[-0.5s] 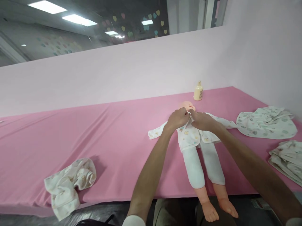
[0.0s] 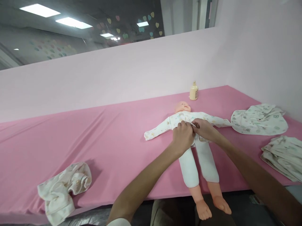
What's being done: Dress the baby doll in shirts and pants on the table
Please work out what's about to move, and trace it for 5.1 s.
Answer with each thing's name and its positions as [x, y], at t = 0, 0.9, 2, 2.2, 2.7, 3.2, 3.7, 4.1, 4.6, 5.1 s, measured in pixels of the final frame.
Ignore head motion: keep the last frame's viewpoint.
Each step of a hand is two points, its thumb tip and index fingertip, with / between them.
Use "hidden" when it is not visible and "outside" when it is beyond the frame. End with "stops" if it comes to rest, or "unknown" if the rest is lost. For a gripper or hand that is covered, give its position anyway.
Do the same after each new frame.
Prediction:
left hand: [191, 131]/[188, 130] [181, 119]/[181, 122] [184, 124]/[184, 122] [184, 125]/[185, 123] [186, 128]/[189, 127] [185, 128]/[187, 127] [185, 125]/[189, 129] [185, 124]/[187, 129] [183, 123]/[183, 130] [184, 124]/[184, 131]
right hand: [192, 127]/[194, 129] [192, 125]/[194, 128] [192, 124]/[191, 127] [193, 124]/[192, 127] [192, 126]/[190, 128] [192, 128]/[188, 129] [192, 129]/[184, 129] [193, 131]/[182, 128] [192, 129]/[184, 124] [191, 129]/[183, 127]

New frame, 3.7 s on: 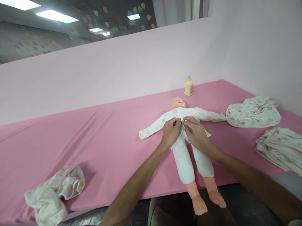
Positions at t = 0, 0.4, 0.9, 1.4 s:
left hand: [180, 121]/[184, 125] [180, 120]/[182, 125] [177, 120]/[178, 127] [178, 121]/[178, 128]

